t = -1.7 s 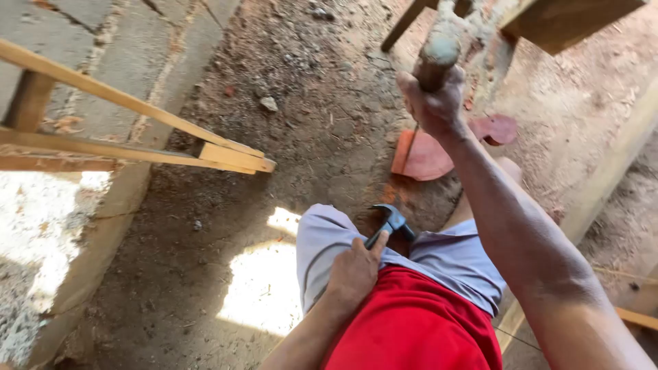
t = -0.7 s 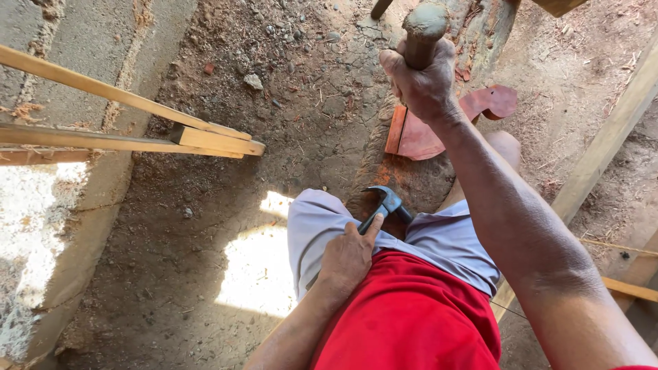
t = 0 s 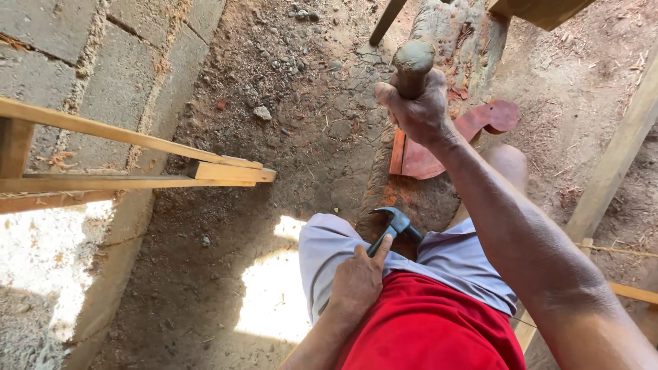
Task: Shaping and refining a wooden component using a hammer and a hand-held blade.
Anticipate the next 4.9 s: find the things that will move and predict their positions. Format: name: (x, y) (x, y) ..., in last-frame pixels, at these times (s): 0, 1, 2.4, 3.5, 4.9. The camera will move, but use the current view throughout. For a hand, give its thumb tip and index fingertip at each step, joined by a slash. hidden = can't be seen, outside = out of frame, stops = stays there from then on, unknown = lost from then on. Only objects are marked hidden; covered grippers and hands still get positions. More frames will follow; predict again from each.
chisel with round wooden handle: (409, 88) (415, 87) (413, 107) (413, 120) (409, 130)
right hand: (377, 88)/(388, 100) (383, 87)/(394, 98) (382, 103)/(396, 108) (382, 118)/(394, 123) (377, 129)/(390, 132)

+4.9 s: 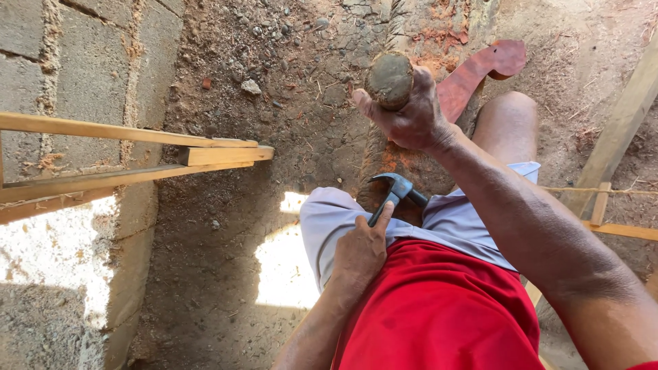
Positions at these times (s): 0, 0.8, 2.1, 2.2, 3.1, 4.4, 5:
claw hammer with black handle: (380, 209) (293, 170) (360, 143) (305, 142) (301, 157) (299, 210) (302, 209)
chisel with round wooden handle: (392, 92) (388, 104) (395, 111) (386, 104) (383, 110) (381, 45) (383, 43)
left hand: (375, 230)/(388, 202) (309, 213)/(282, 174) (356, 194)/(353, 132) (327, 197)/(284, 160) (329, 205)/(288, 173) (318, 241)/(284, 199) (321, 240)/(288, 197)
right hand: (356, 96)/(371, 97) (361, 113)/(369, 110) (370, 115)/(368, 97) (369, 117)/(367, 102) (362, 113)/(361, 104) (349, 45)/(360, 49) (351, 43)/(364, 50)

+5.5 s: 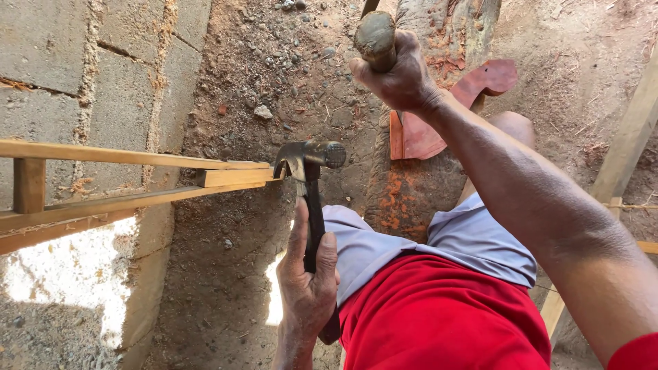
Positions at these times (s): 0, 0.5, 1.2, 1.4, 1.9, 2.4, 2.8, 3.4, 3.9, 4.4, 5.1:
claw hammer with black handle: (314, 213) (321, 211) (325, 211) (325, 212) (318, 200) (313, 117) (273, 82) (349, 96) (287, 49) (320, 62) (360, 95)
chisel with round wooden handle: (381, 62) (383, 55) (384, 74) (387, 64) (378, 68) (381, 77) (385, 75) (392, 82) (388, 74) (385, 80) (393, 84)
left hand: (331, 240)/(301, 202) (336, 240)/(308, 200) (341, 237)/(313, 199) (340, 237)/(312, 199) (334, 230)/(305, 190) (334, 161)/(295, 118) (304, 134)/(249, 88) (352, 141)/(340, 86) (310, 125)/(265, 83) (336, 129)/(301, 66) (359, 143)/(351, 91)
right hand: (352, 65)/(365, 72) (354, 56)/(367, 58) (357, 73)/(370, 79) (356, 65)/(369, 65) (351, 72)/(360, 68) (355, 83)/(355, 79) (353, 80)/(366, 81) (361, 82)/(368, 81) (359, 79)/(368, 77) (364, 84)/(368, 80) (368, 91)/(368, 84)

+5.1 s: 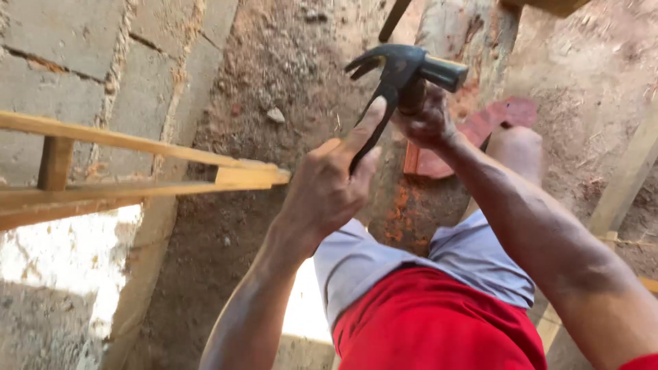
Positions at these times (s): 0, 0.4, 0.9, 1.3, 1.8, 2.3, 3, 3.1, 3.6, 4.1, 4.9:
claw hammer with black handle: (382, 111) (371, 119) (308, 98) (300, 111) (308, 202) (320, 222) (334, 220) (334, 221) (335, 223) (341, 189) (391, 87)
chisel with round wooden handle: (410, 103) (405, 113) (402, 113) (394, 104) (408, 54) (415, 54) (409, 70) (410, 69) (413, 68) (419, 77) (417, 84)
left hand: (377, 157)/(374, 106) (368, 160)/(366, 111) (339, 149)/(308, 93) (322, 162)/(284, 109) (327, 228)/(294, 190) (335, 245)/(308, 210) (348, 247)/(322, 209) (348, 247)/(323, 209) (348, 248)/(323, 211) (353, 217)/(325, 173) (381, 124)/(379, 72)
right hand: (386, 107)/(386, 100) (383, 105)/(390, 99) (381, 107)/(390, 103) (370, 104)/(377, 97) (383, 56)/(392, 62) (385, 42)/(397, 59) (380, 69)/(396, 76) (380, 69)/(396, 81) (384, 67)/(399, 76) (389, 73)/(399, 75) (395, 84)/(394, 77)

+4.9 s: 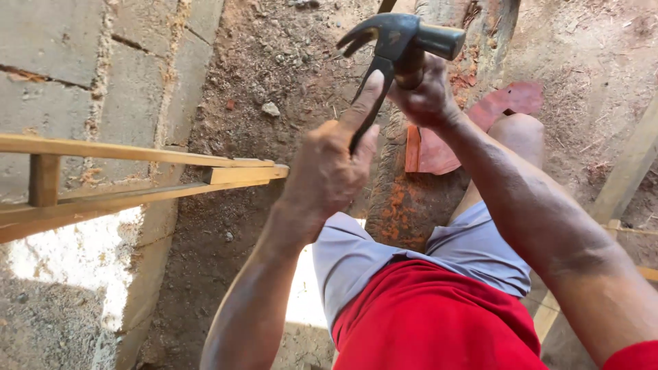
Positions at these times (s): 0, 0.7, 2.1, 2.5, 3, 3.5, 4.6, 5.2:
claw hammer with black handle: (378, 87) (362, 85) (307, 193) (325, 140) (276, 97) (365, 118) (366, 228) (370, 230)
chisel with round wooden handle: (409, 78) (401, 81) (395, 90) (404, 87) (404, 91) (405, 107) (447, 53) (415, 72)
left hand: (369, 126)/(364, 72) (365, 135)/(355, 84) (325, 223)/(293, 183) (340, 182)/(309, 139) (298, 139)/(234, 98) (363, 157)/(357, 99) (373, 250)/(367, 221) (370, 253)/(375, 223)
right hand: (386, 79)/(385, 71) (378, 89)/(383, 87) (367, 87)/(375, 94) (376, 88)/(375, 73) (377, 92)/(385, 95) (378, 92)/(385, 87) (427, 34)/(456, 28) (380, 62)/(394, 73)

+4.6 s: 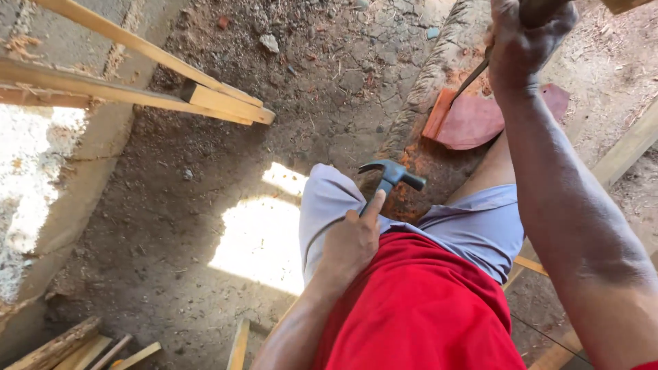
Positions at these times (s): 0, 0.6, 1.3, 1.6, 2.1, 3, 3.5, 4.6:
claw hammer with black handle: (376, 197) (377, 201) (376, 198) (383, 187) (484, 50) (499, 53) (490, 81) (480, 63)
chisel with round wooden handle: (519, 29) (500, 33) (500, 28) (498, 36) (502, 58) (492, 65) (485, 97) (471, 67)
left hand: (378, 222)/(378, 191) (371, 225)/(383, 195) (369, 223)/(381, 193) (379, 214)/(383, 180) (466, 114)/(482, 49) (473, 107)/(499, 30) (465, 116)/(496, 44) (438, 108)/(457, 28)
right hand: outside/(539, 3) (465, 9)/(473, 27) (464, 6)/(475, 23) (463, 17)/(475, 31) (475, 44)/(476, 35) (459, 68)/(469, 70) (461, 89)/(466, 74) (445, 70)/(454, 70)

